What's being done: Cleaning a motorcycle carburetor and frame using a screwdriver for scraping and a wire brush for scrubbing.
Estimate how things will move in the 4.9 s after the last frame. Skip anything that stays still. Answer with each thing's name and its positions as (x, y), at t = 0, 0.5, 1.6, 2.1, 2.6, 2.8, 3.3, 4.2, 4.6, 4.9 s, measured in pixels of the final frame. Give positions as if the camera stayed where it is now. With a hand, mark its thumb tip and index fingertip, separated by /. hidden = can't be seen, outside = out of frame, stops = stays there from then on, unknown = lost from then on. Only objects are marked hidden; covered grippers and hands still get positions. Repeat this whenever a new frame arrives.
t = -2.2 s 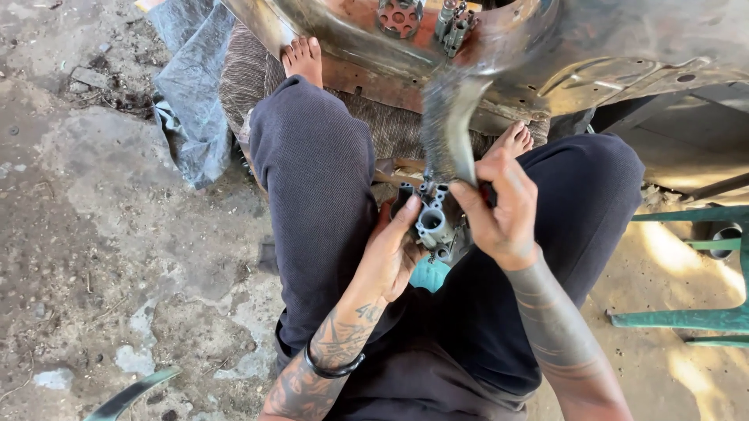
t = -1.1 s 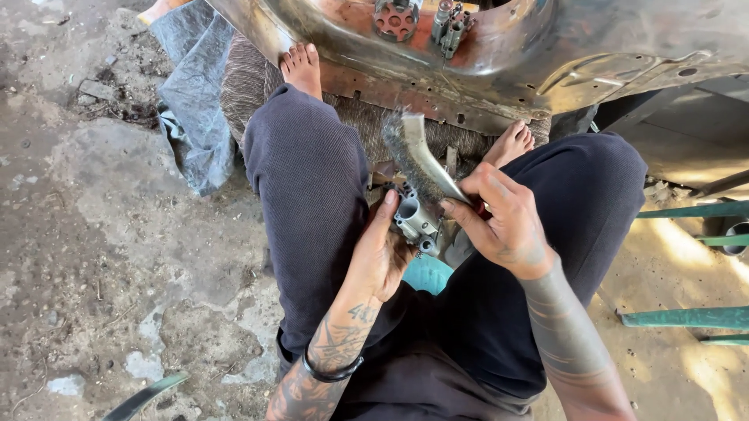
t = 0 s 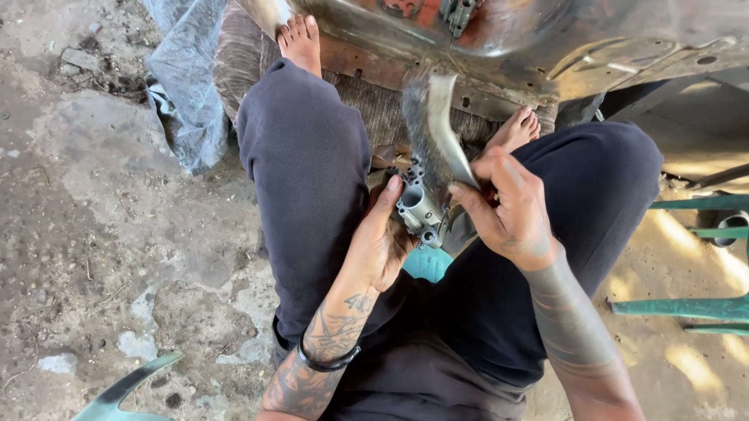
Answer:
silver metal carburetor: (419, 207) (421, 211) (417, 206) (432, 200) (428, 224) (423, 228) (419, 207) (411, 196) stops
wire brush with red handle: (454, 160) (454, 162) (447, 161) (566, 98) (596, 104) (597, 104) (573, 111) (468, 149) stops
left hand: (398, 176)/(412, 178) (404, 177)/(421, 181) (400, 171)/(410, 173) (406, 185)/(423, 183) (393, 218)/(419, 211) (385, 219)/(425, 210) (403, 226)/(401, 168) (414, 200)/(398, 165) (420, 203)/(399, 162) (421, 205)/(401, 167)
right hand: (453, 184)/(469, 181) (452, 186)/(470, 184) (449, 183)/(471, 186) (545, 125)/(549, 142) (578, 128)/(581, 146) (580, 127)/(581, 146) (552, 138)/(558, 155) (461, 187)/(480, 198) (457, 185)/(475, 199) (456, 181)/(471, 196)

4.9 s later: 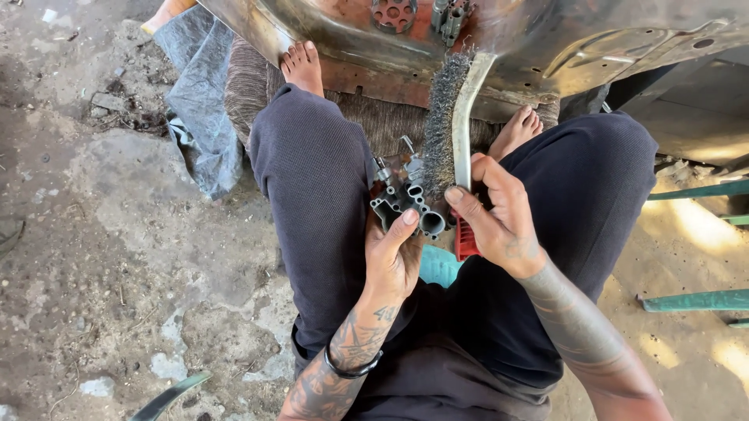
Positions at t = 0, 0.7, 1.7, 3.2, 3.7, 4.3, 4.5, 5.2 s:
silver metal carburetor: (408, 203) (409, 204) (409, 204) (409, 204) (407, 205) (419, 209) (420, 216) (405, 246)
wire brush with red handle: (455, 154) (455, 151) (455, 153) (456, 150) (454, 154) (519, 127) (557, 118) (558, 116)
left hand: (418, 211)/(398, 176) (418, 213)/(398, 181) (419, 215)/(400, 183) (418, 215)/(400, 183) (421, 208)/(399, 177) (408, 216)/(409, 185) (388, 216)/(411, 190) (380, 224)/(412, 203)
right hand: (448, 186)/(464, 199) (451, 181)/(466, 193) (447, 184)/(464, 198) (452, 180)/(469, 193) (448, 186)/(461, 200) (489, 158)/(500, 168) (548, 140)/(544, 148) (555, 139)/(548, 141)

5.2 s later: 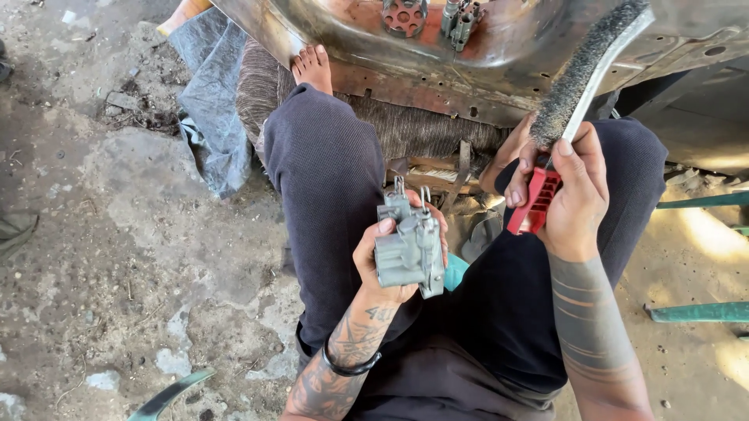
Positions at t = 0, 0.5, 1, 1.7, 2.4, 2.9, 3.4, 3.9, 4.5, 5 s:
silver metal carburetor: (411, 246) (430, 208) (420, 192) (413, 196) (417, 194) (409, 196) (405, 197) (401, 199) (407, 196) (414, 196)
wire brush with red handle: (565, 119) (551, 111) (519, 130) (472, 235) (475, 266) (468, 265) (462, 270) (472, 263) (543, 220) (532, 212)
left hand: (387, 223)/(419, 203) (406, 211)/(425, 194) (416, 217)/(412, 182) (412, 214)/(410, 199) (413, 215)/(385, 250) (411, 207)/(400, 184) (399, 211)/(387, 189) (396, 203)/(381, 170) (391, 202)/(395, 177) (401, 205)/(400, 184)
right hand: (562, 142)/(555, 144) (551, 145)/(542, 132) (524, 167)/(515, 149) (470, 262)/(472, 266) (481, 294)/(482, 301) (473, 296)/(469, 289) (464, 298)/(457, 301) (471, 293)/(479, 293) (531, 252)/(526, 255) (524, 243)/(518, 238)

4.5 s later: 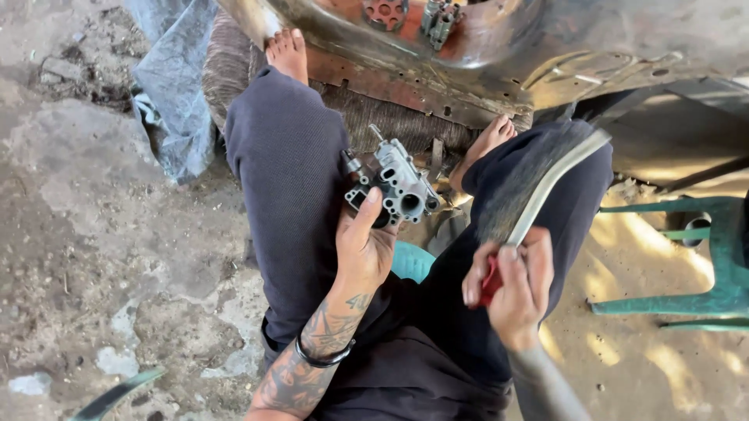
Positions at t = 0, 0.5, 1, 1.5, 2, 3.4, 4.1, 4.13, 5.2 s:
wire brush with red handle: (521, 216) (509, 209) (506, 203) (485, 226) (490, 213) (484, 218) (520, 241) (507, 244) (440, 268)
left hand: (376, 192)/(381, 167) (385, 195)/(385, 175) (364, 191)/(367, 173) (371, 194)/(369, 179) (379, 193)/(360, 234) (365, 193)/(347, 239) (351, 188)/(374, 172) (350, 188)/(374, 170) (352, 194)/(369, 170)
right hand: (509, 246)/(503, 249) (501, 238)/(494, 233) (497, 237)/(499, 244) (476, 257)/(472, 256) (478, 248)/(479, 249) (474, 247)/(474, 248) (514, 268)/(503, 264) (506, 275)/(494, 273) (456, 293)/(451, 306)

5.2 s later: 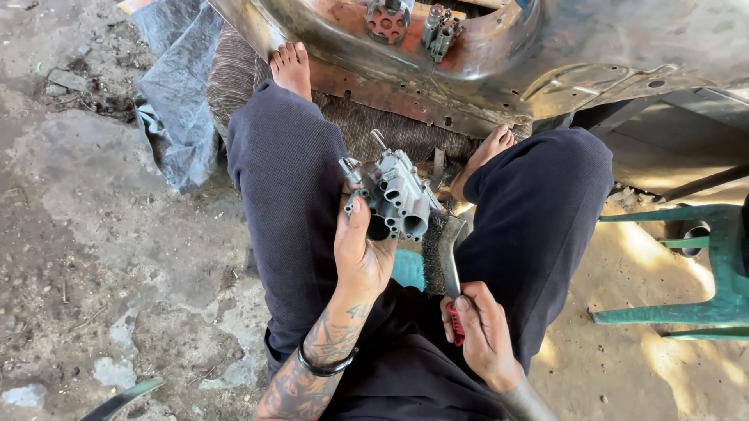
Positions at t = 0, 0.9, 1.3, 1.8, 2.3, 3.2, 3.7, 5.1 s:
silver metal carburetor: (393, 199) (391, 197) (393, 198) (393, 199) (393, 196) (391, 197) (378, 188) (388, 233)
wire brush with red handle: (446, 274) (450, 279) (450, 281) (451, 279) (450, 272) (438, 265) (437, 225) (694, 66)
left hand: (359, 200)/(375, 177) (363, 200)/(370, 174) (364, 200)/(368, 172) (364, 198)/(370, 174) (369, 201)/(363, 181) (366, 203)/(360, 173) (350, 196)/(354, 165) (355, 199)/(390, 190)
right hand: (463, 299)/(458, 311) (469, 303)/(462, 313) (468, 305)/(461, 315) (468, 300)/(462, 312) (464, 297)/(460, 308) (449, 288)/(440, 301) (445, 250)/(443, 266) (680, 84)/(662, 97)

